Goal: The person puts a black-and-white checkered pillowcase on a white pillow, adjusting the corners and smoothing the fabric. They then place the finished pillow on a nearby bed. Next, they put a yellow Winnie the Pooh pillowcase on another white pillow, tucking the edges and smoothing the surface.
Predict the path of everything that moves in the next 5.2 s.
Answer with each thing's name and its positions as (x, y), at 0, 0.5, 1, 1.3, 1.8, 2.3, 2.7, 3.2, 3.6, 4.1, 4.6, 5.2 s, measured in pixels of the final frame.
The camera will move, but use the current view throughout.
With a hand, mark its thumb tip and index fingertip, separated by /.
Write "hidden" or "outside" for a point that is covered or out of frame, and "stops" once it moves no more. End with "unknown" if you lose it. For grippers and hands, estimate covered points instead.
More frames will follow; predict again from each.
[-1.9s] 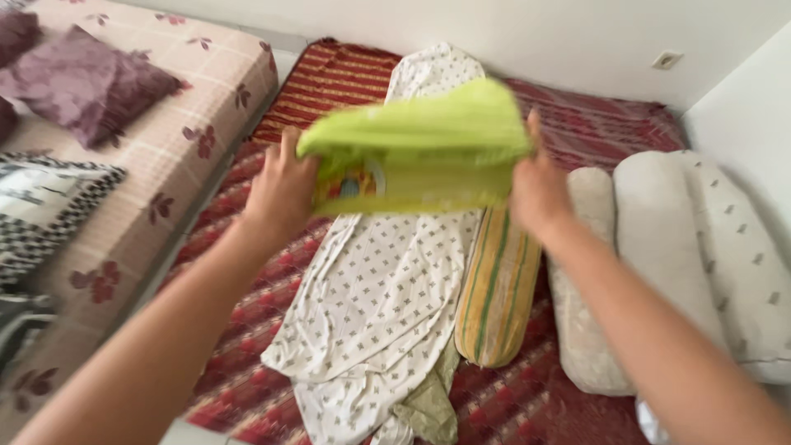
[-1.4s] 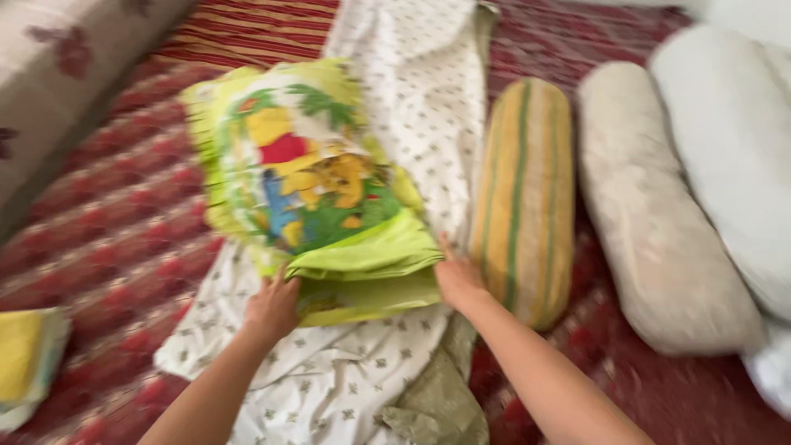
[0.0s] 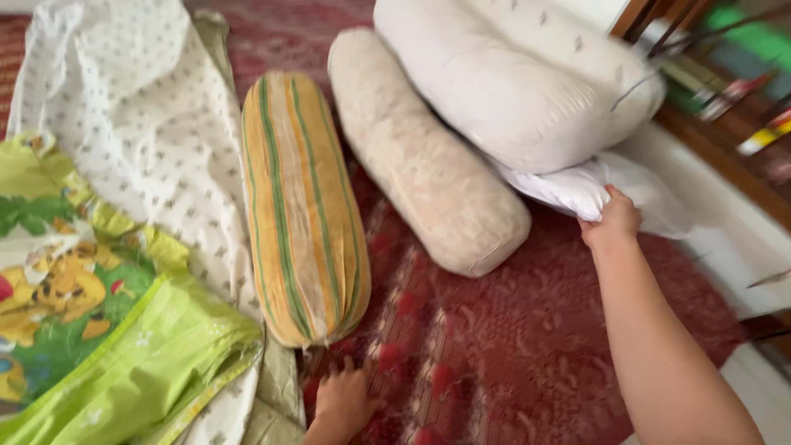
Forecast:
yellow-green Winnie the Pooh pillowcase: (93, 303) (93, 303) (93, 303) (93, 303) (93, 303) (93, 303) (93, 303) (93, 303) outside outside outside outside
white pillow: (593, 192) outside (303, 169) (65, 414) outside outside outside outside outside outside outside outside
left hand: (381, 408)/(363, 355) (514, 109)/outside unknown
right hand: (608, 185)/(605, 185) outside unknown

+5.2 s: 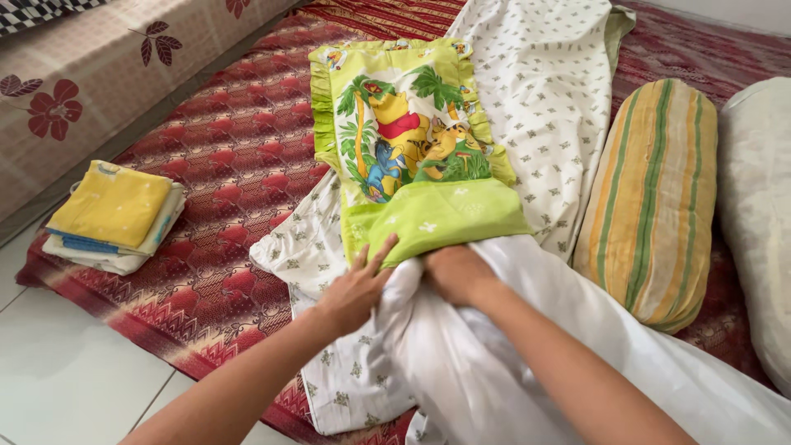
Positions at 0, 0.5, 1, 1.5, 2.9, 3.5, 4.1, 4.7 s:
yellow-green Winnie the Pooh pillowcase: (414, 151) (422, 177) (480, 162) (483, 169) (555, 177) (540, 192) (586, 213) (535, 174)
white pillow: (544, 358) (548, 364) (556, 352) (546, 343) (625, 332) (616, 363) (609, 382) (585, 331)
left hand: (366, 294)/(392, 265) (405, 344)/(443, 306) (506, 258)/(508, 216) (572, 234)/(569, 225) (490, 317)/(487, 313) (580, 284)/(594, 234) (698, 302)/(695, 300) (456, 234)/(449, 226)
right hand: (431, 279)/(425, 270) (405, 239)/(410, 213) (564, 267)/(578, 245) (541, 262)/(538, 250) (483, 233)/(481, 214) (626, 279)/(640, 268) (576, 276)/(571, 250) (510, 268)/(524, 232)

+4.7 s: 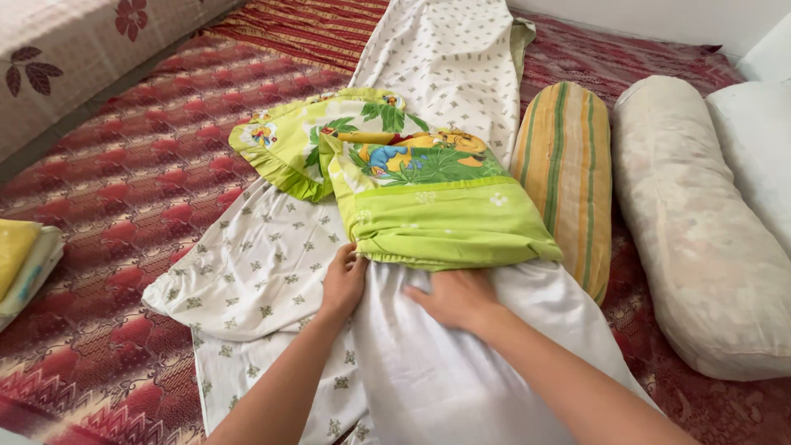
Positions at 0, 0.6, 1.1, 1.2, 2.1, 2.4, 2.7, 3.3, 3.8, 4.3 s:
yellow-green Winnie the Pooh pillowcase: (408, 185) (394, 188) (381, 236) (385, 214) (416, 234) (403, 233) (363, 222) (347, 206) (343, 209) (345, 212)
white pillow: (476, 340) (469, 319) (515, 344) (530, 361) (520, 374) (505, 379) (431, 352) stops
left hand: (364, 253)/(358, 245) (367, 264)/(370, 269) (431, 398)/(389, 380) (480, 346)/(457, 303) (591, 276)/(582, 271) (438, 356)/(444, 291) (344, 341)/(339, 294) (333, 305)/(334, 283) (333, 298)/(323, 265) (360, 301)/(346, 284)
right hand: (413, 283)/(425, 244) (423, 232)/(423, 213) (428, 327)/(415, 302) (509, 337)/(491, 304) (522, 281)/(507, 266) (521, 313)/(518, 290) (491, 284)/(477, 254) (401, 280)/(382, 261) (464, 259)/(455, 256) (465, 238)/(460, 220)

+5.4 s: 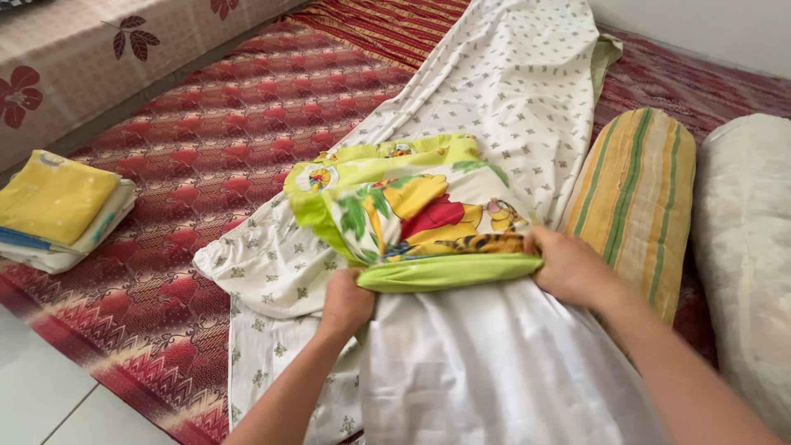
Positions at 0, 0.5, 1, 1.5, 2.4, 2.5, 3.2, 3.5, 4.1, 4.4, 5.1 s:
yellow-green Winnie the Pooh pillowcase: (418, 216) (439, 241) (443, 243) (414, 236) (380, 210) (398, 223) (375, 208) (381, 202) (412, 162) (407, 173) (406, 189)
white pillow: (482, 340) (482, 340) (491, 381) (481, 317) (469, 357) (484, 379) (437, 303) (435, 298) (563, 271) (458, 269) (461, 346)
left hand: (380, 281)/(381, 280) (395, 332)/(385, 324) (400, 301)/(400, 297) (391, 310)/(390, 294) (501, 254)/(488, 239) (537, 281)/(522, 276) (462, 236)/(462, 229) (483, 243)/(482, 227) (521, 255)/(521, 243) (432, 257)/(461, 213) (359, 262)/(339, 246)
right hand: (543, 269)/(531, 250) (536, 298)/(529, 291) (418, 325)/(431, 286) (381, 215)/(397, 189) (508, 324)/(509, 303) (494, 329)/(484, 306) (428, 266)/(430, 240) (450, 214)/(457, 208) (429, 191)/(438, 184) (424, 216)/(433, 205) (483, 265)/(467, 238)

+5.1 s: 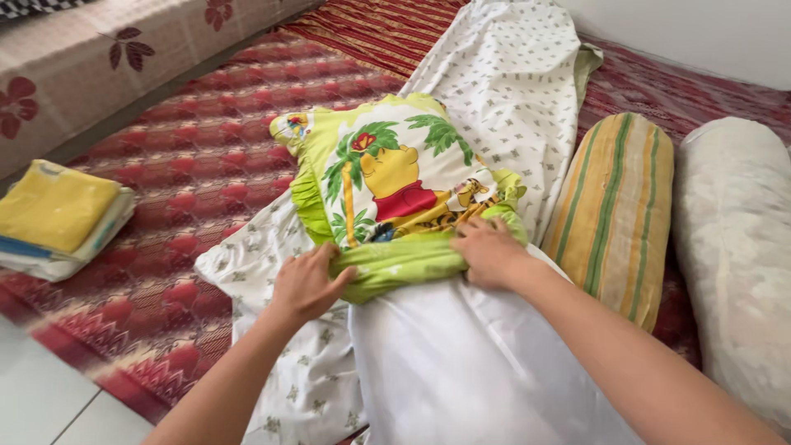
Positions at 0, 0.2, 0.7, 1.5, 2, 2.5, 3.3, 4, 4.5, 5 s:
yellow-green Winnie the Pooh pillowcase: (398, 198) (389, 204) (394, 214) (383, 208) (401, 215) (422, 192) (425, 204) (406, 177) (435, 163) (436, 163)
white pillow: (463, 334) (463, 334) (463, 334) (463, 334) (463, 334) (464, 315) (474, 352) (465, 311) (472, 281) (472, 289)
left hand: (354, 271)/(334, 256) (337, 299)/(322, 284) (362, 304)/(342, 254) (341, 354)/(341, 329) (358, 350)/(355, 337) (349, 266)/(358, 259) (489, 314)/(487, 302) (388, 226)/(353, 222) (335, 277)/(350, 280) (395, 243)/(399, 218)
right hand: (475, 268)/(459, 243) (483, 276)/(469, 267) (448, 336)/(445, 321) (460, 301)/(460, 284) (510, 263)/(508, 258) (532, 246)/(522, 233) (532, 281)/(527, 273) (484, 193)/(460, 172) (337, 302)/(332, 257) (419, 279)/(437, 236)

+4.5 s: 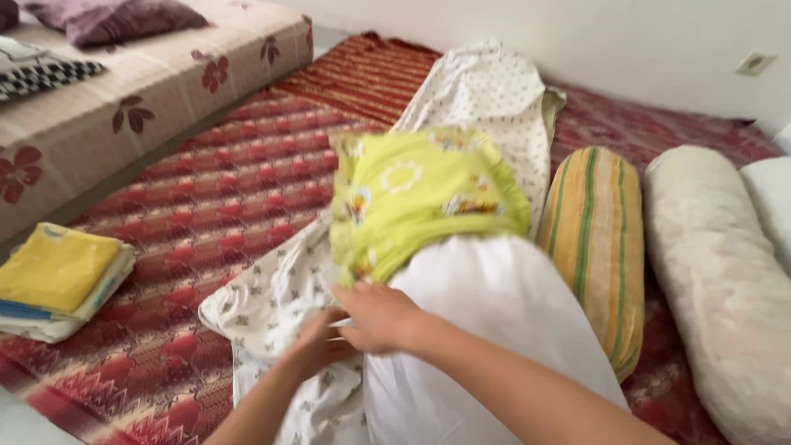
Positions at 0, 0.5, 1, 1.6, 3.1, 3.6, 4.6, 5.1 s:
yellow-green Winnie the Pooh pillowcase: (426, 198) (427, 198) (443, 216) (469, 210) (434, 236) (419, 243) (485, 239) (515, 226)
white pillow: (470, 303) (471, 311) (479, 331) (505, 331) (461, 346) (456, 346) (496, 366) (482, 350)
left hand: (341, 313)/(355, 315) (396, 276)/(398, 252) (420, 327)/(433, 293) (524, 252)/(524, 252) (348, 349)/(346, 350) (358, 394)/(352, 397) (530, 313)/(536, 307) (530, 297)/(541, 286)
right hand: (344, 332)/(338, 290) (421, 306)/(435, 265) (480, 327)/(478, 294) (526, 328)/(533, 279) (395, 389)/(425, 327) (417, 305)/(411, 282) (553, 368)/(537, 345) (504, 314)/(504, 296)

